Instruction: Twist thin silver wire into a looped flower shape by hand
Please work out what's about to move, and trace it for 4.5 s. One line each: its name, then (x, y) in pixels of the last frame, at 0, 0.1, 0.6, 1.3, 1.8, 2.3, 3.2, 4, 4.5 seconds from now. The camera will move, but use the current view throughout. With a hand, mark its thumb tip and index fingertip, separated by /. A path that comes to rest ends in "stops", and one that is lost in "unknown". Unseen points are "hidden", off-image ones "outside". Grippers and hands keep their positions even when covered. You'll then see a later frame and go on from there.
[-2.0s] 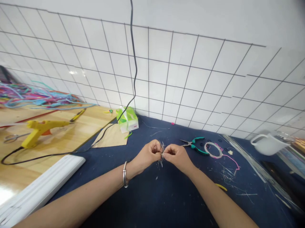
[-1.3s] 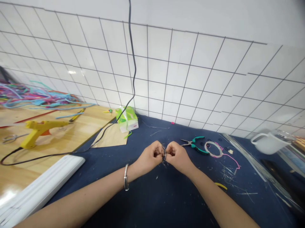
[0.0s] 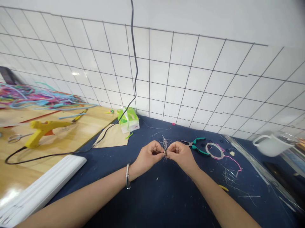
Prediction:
looped silver wire flower: (165, 150) (165, 150) (164, 150) (163, 149) (163, 148) (162, 147) (163, 152) (168, 162) (165, 160)
left hand: (164, 153)/(161, 152) (164, 154)/(161, 152) (164, 153)/(161, 152) (160, 152)/(160, 149) (161, 150)/(160, 149) (158, 148)/(158, 148) (161, 151)/(161, 149) (161, 163)/(164, 166) (161, 158)/(163, 159)
right hand: (168, 153)/(169, 152) (168, 152)/(168, 151) (169, 154)/(166, 149) (169, 157)/(164, 148) (169, 153)/(167, 145) (168, 155)/(164, 145) (173, 150)/(168, 142) (171, 161)/(168, 164) (168, 160)/(167, 164)

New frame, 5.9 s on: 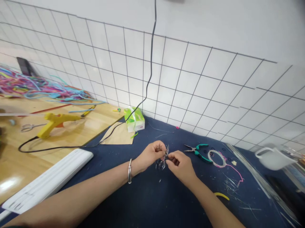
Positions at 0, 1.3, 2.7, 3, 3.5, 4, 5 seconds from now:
looped silver wire flower: (163, 159) (173, 155) (169, 162) (170, 162) (169, 165) (167, 168) (168, 168)
left hand: (166, 153)/(165, 152) (161, 154)/(166, 154) (165, 153)/(165, 151) (170, 154)/(171, 156) (171, 157)/(171, 159) (170, 158)/(169, 158) (167, 162)/(168, 165)
right hand: (170, 161)/(168, 160) (183, 151)/(183, 151) (178, 157)/(177, 157) (178, 157)/(176, 158) (176, 160)/(175, 162) (176, 160)/(174, 163) (181, 167)/(181, 170)

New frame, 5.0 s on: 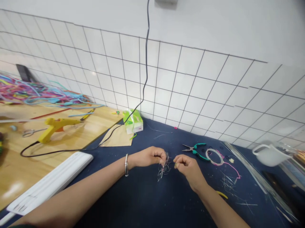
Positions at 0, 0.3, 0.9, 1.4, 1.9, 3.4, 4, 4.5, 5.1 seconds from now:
looped silver wire flower: (164, 167) (165, 169) (168, 166) (168, 166) (168, 169) (164, 167) (169, 167) stops
left hand: (164, 161)/(164, 164) (164, 162)/(168, 164) (168, 163)/(172, 164) (168, 164)/(171, 167) (167, 165)/(170, 166) (168, 162)/(167, 162) (170, 159)/(169, 160) stops
right hand: (178, 165)/(177, 168) (176, 170)/(174, 172) (175, 168)/(171, 170) (176, 166)/(173, 171) (175, 168)/(169, 163) (170, 171)/(169, 170) (177, 168)/(173, 169) (177, 168)/(175, 171) (177, 168)/(173, 170)

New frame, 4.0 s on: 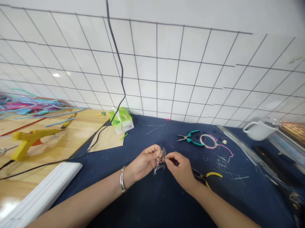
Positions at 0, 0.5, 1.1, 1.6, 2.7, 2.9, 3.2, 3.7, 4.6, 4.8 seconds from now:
looped silver wire flower: (161, 160) (163, 160) (164, 161) (163, 160) (165, 161) (165, 163) (167, 162) (163, 162) (179, 174) (181, 177)
left hand: (161, 153)/(160, 154) (162, 153)/(162, 153) (163, 154)/(161, 154) (162, 153)/(161, 154) (164, 156)/(163, 157) (164, 156)/(163, 157) (167, 161)/(166, 162) (165, 166)/(166, 167) (180, 174)/(179, 176) (181, 171)/(179, 169)
right hand: (169, 160)/(165, 161) (169, 160)/(168, 163) (169, 160)/(166, 162) (175, 161)/(174, 163) (170, 162)/(168, 165) (175, 161)/(173, 163) (177, 160)/(177, 161) (172, 160)/(170, 162) (189, 169)/(188, 173) (190, 173)/(189, 176)

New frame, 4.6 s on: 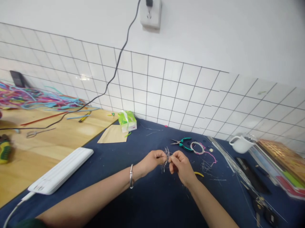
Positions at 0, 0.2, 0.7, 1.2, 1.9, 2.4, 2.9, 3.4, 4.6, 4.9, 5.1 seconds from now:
looped silver wire flower: (166, 159) (168, 161) (162, 152) (163, 155) (164, 154) (164, 142) (165, 146) (165, 146) (168, 148) (166, 147) (165, 148)
left hand: (168, 159)/(166, 161) (168, 157)/(167, 156) (162, 150)/(161, 151) (163, 150)/(161, 151) (165, 151)/(163, 152) (165, 139)/(163, 141) (166, 142)/(165, 144) (165, 142)/(164, 144) (168, 146)/(167, 147) (167, 144)/(165, 145) (165, 142)/(164, 144)
right hand: (173, 156)/(172, 160) (174, 160)/(173, 162) (172, 161)/(169, 163) (167, 163)/(163, 163) (168, 158)/(166, 160) (167, 146)/(164, 147) (168, 151)/(167, 152) (169, 149)/(166, 150) (171, 151)/(170, 153) (173, 151)/(173, 152) (171, 149)/(171, 150)

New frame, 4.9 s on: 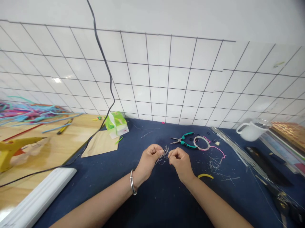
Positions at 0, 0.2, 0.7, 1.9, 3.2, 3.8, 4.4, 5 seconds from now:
looped silver wire flower: (163, 155) (162, 156) (162, 155) (160, 160) (156, 159) (156, 163) (157, 158) (157, 162)
left hand: (164, 151)/(162, 151) (161, 149)/(160, 150) (163, 151)/(162, 152) (158, 158)/(157, 162) (158, 154)/(162, 158) (158, 158)/(162, 159) (158, 155)/(162, 158) (160, 160)/(163, 163)
right hand: (173, 158)/(173, 160) (170, 156)/(170, 158) (166, 157)/(164, 158) (165, 157)/(165, 160) (166, 158)/(165, 162) (165, 158)/(165, 162) (166, 159)/(165, 162) (166, 161)/(165, 163)

